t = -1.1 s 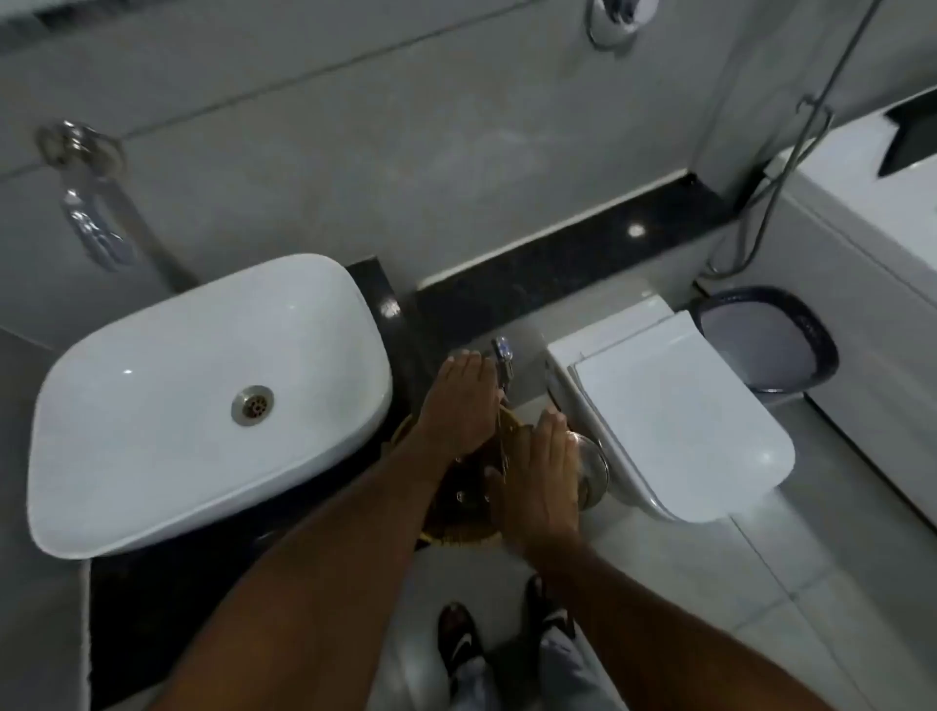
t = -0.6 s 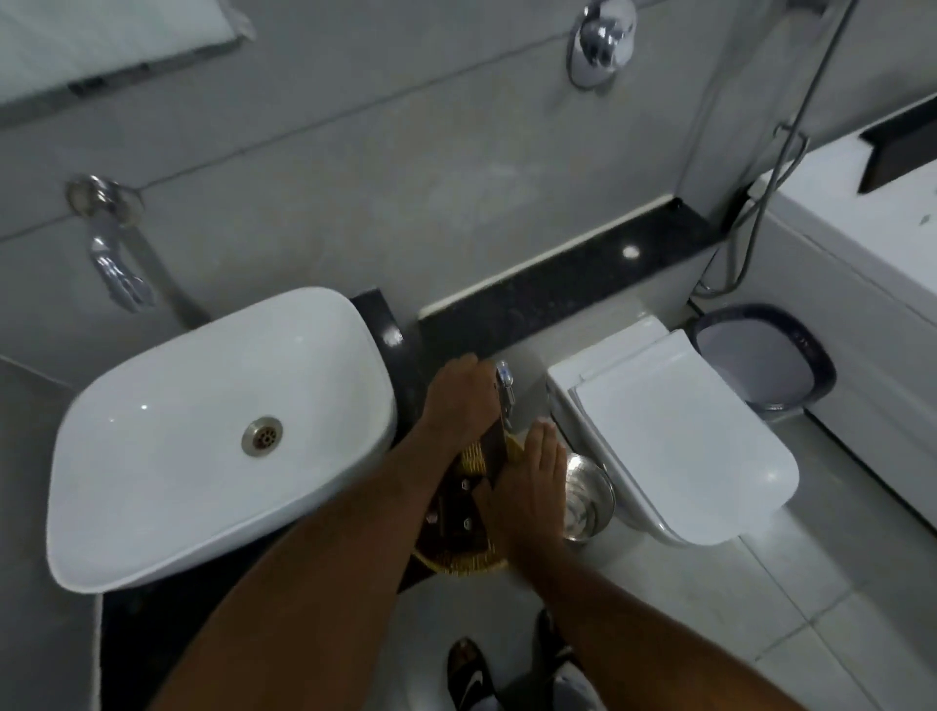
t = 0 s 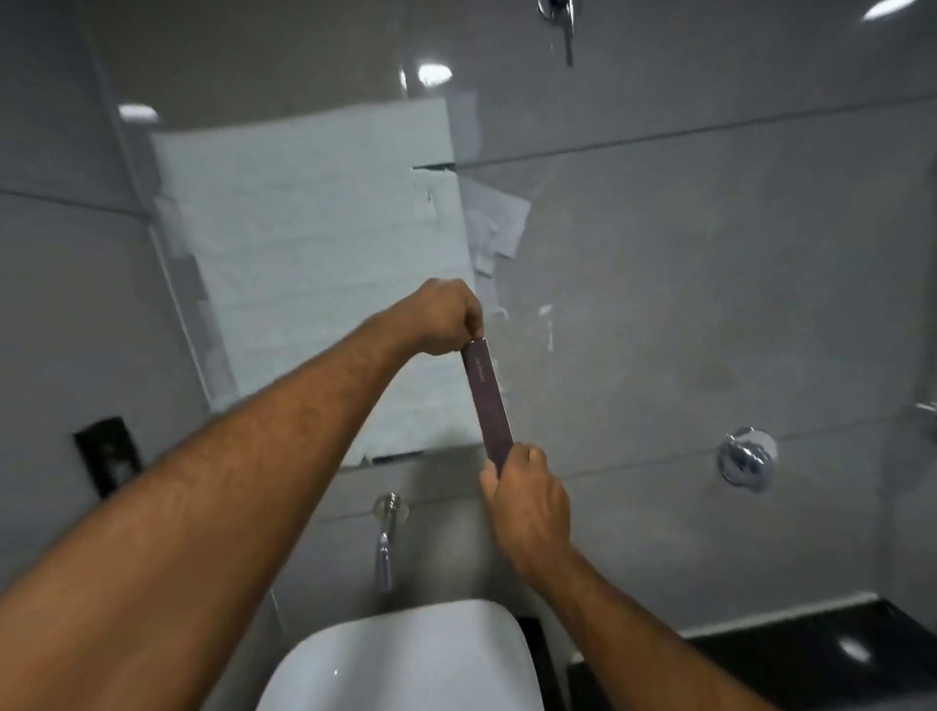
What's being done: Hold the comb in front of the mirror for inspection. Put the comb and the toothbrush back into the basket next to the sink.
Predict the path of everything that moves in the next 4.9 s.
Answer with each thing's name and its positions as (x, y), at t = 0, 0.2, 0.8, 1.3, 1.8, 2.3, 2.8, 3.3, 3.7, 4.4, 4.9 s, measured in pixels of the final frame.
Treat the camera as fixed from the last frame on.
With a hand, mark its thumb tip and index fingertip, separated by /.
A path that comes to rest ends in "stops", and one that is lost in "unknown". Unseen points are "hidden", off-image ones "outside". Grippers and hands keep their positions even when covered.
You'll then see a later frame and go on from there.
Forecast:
long brown cardboard box: (488, 403) (457, 380) (429, 390) (420, 405) (454, 400) (453, 357) (420, 333) (718, 601) outside outside outside
white toothbrush: hidden hidden hidden (374, 491) (391, 487) (290, 446) (288, 359) (628, 588) outside outside outside
small toothpaste tube: hidden hidden hidden (401, 479) (414, 487) (324, 440) (323, 366) (654, 614) outside outside outside
left hand: (458, 336)/(478, 340) (422, 314)/(446, 311) (380, 423)/(400, 421) (371, 463)/(409, 469) (397, 496)/(422, 507) (324, 451)/(341, 462) (323, 374)/(329, 382) (653, 634)/(661, 649) outside outside outside
right hand: (489, 459)/(511, 456) (454, 438)/(476, 433) (450, 351)/(442, 340) (405, 359)/(387, 348) (455, 336)/(427, 333) (457, 410)/(456, 385) (417, 387)/(417, 365) (717, 667)/(718, 648) outside outside outside

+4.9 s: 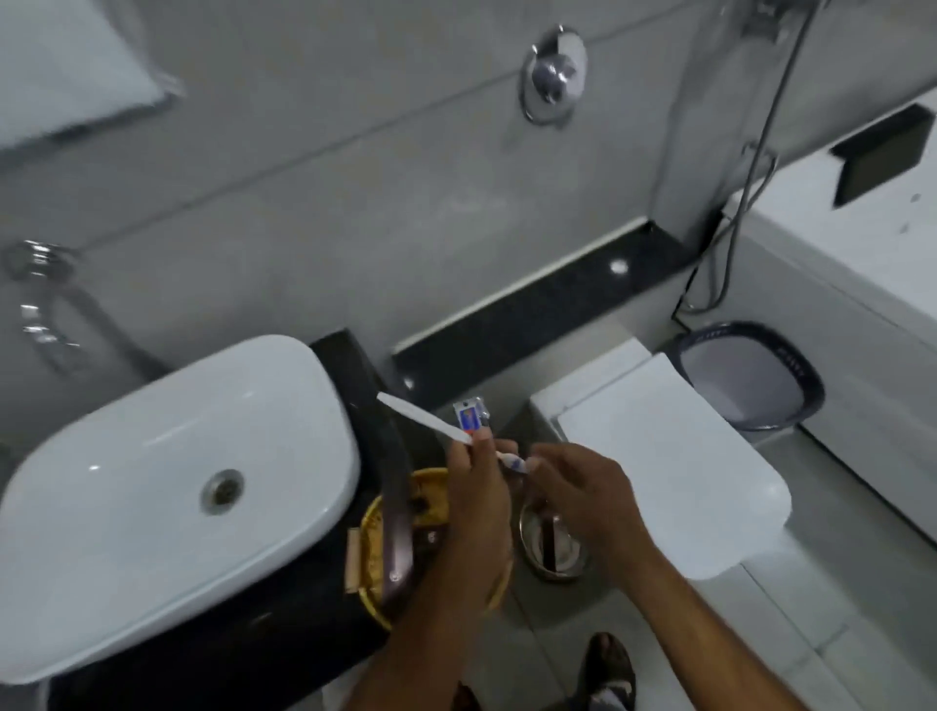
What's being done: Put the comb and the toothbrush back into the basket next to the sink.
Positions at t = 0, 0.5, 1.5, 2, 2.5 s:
white toothbrush: (448, 430) (423, 448) (456, 551) stops
small toothpaste tube: (470, 419) (347, 536) (371, 545) (436, 559) (468, 535)
left hand: (482, 430)/(499, 436) (352, 551)/(372, 556) (373, 557)/(370, 530) (445, 564)/(444, 546) (396, 572)/(391, 541)
right hand: (526, 456)/(522, 467) (513, 422)/(507, 420) (453, 446)/(447, 455) (461, 555)/(478, 568) (463, 564)/(490, 539)

